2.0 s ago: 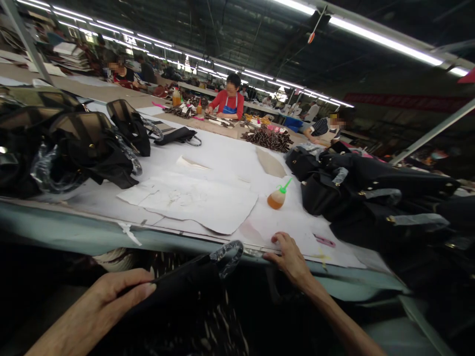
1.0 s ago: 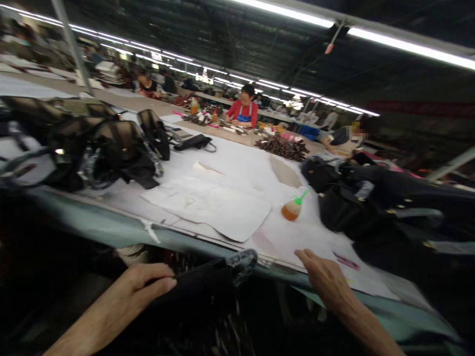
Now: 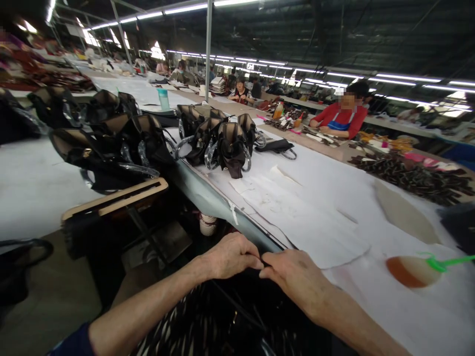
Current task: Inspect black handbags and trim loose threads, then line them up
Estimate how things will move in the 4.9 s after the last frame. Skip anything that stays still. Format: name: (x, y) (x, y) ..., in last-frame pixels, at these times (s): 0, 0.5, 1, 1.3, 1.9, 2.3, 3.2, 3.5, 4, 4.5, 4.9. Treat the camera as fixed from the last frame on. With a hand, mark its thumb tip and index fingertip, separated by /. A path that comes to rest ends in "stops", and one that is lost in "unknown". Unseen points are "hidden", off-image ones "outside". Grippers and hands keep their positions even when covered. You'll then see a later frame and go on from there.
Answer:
black handbag with plastic-wrapped handles: (256, 309) (254, 293) (254, 294) (250, 286) (257, 282) (260, 280) (260, 278) (259, 277) (261, 279) (246, 285) (229, 250)
left hand: (258, 264)/(254, 273) (223, 248)/(218, 227) (212, 262)/(225, 242) (209, 242)/(226, 224) (234, 237)/(244, 230) (241, 234)/(245, 235) (241, 225)/(243, 229) (242, 224)/(246, 219) (244, 221)/(251, 214) (225, 267)/(222, 227) (204, 230)/(218, 224)
right hand: (264, 270)/(272, 278) (265, 251)/(273, 267) (267, 259)/(263, 254) (254, 252)/(257, 256) (264, 247)/(263, 252) (266, 246)/(265, 250) (264, 246)/(269, 252) (262, 244)/(270, 252) (252, 227)/(255, 235) (248, 231)/(251, 231) (261, 224)/(269, 229)

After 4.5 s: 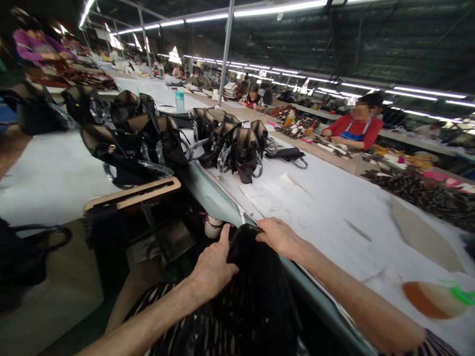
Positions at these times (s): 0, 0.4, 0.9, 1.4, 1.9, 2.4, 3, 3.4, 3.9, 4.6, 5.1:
black handbag with plastic-wrapped handles: (256, 292) (240, 254) (250, 281) (258, 294) (254, 281) (253, 281) (251, 286) (248, 282) (259, 291) (262, 299) (263, 300)
left hand: (236, 272)/(234, 231) (218, 232)/(231, 228) (220, 250)/(239, 242) (261, 263)/(262, 262) (268, 256)/(270, 255) (265, 247)/(265, 253) (263, 249)/(268, 254) (237, 250)/(243, 239) (218, 267)/(227, 254) (226, 262)/(233, 254) (232, 262)/(235, 256)
right hand: (259, 238)/(262, 238) (273, 232)/(282, 237) (286, 261)/(301, 275) (290, 266)/(306, 278) (287, 258)/(302, 268) (280, 260)/(286, 257) (269, 253)/(275, 264) (273, 247)/(276, 257) (274, 262)/(276, 272) (278, 272)/(280, 286) (279, 274)/(280, 286)

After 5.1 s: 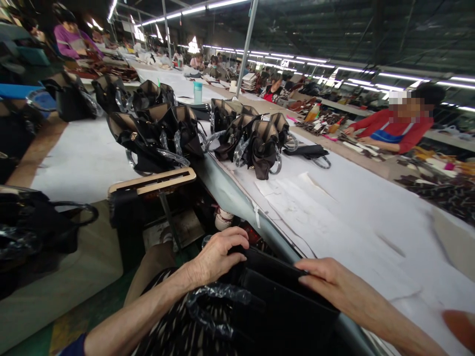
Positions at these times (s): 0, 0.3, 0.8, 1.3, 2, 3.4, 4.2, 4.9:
left hand: (246, 260)/(250, 254) (246, 262)/(245, 258) (244, 255)/(249, 262) (243, 268)/(246, 275) (239, 265)/(244, 276) (242, 253)/(249, 246) (242, 244)/(245, 248) (237, 245)/(249, 253)

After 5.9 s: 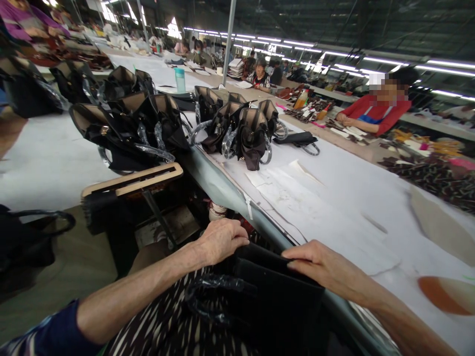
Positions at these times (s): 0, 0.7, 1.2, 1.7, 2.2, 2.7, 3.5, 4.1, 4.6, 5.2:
black handbag with plastic-wrapped handles: (271, 302) (270, 297) (259, 304) (272, 315) (276, 330) (277, 334) (278, 328) (273, 328) (276, 338) (287, 334)
left hand: (248, 241)/(248, 246) (248, 236)/(245, 248) (246, 247)/(241, 264) (246, 255)/(242, 271) (253, 264)/(251, 280) (253, 262)/(254, 278) (233, 254)/(240, 260) (237, 266)/(237, 281) (242, 271)/(241, 293) (237, 270)/(228, 294)
right hand: (289, 266)/(296, 282) (294, 256)/(303, 270) (281, 257)/(289, 268) (271, 259)/(289, 271) (261, 275)/(287, 284) (261, 276)/(274, 293) (265, 274)/(291, 286) (262, 271)/(285, 285) (250, 276)/(271, 291) (291, 272)/(310, 293)

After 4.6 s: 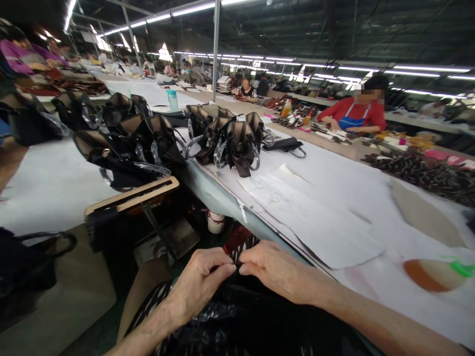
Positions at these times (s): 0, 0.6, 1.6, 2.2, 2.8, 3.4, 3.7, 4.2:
black handbag with plastic-wrapped handles: (263, 316) (274, 313) (211, 258) (207, 266) (223, 281) (241, 293) (239, 295) (235, 292)
left hand: (234, 264)/(234, 284) (229, 264)/(223, 286) (202, 220)/(203, 229) (196, 247)/(197, 254) (197, 259)/(202, 270) (217, 253)/(212, 251) (226, 242)/(218, 252) (215, 236)/(207, 246)
right hand: (241, 268)/(259, 279) (276, 262)/(294, 278) unknown

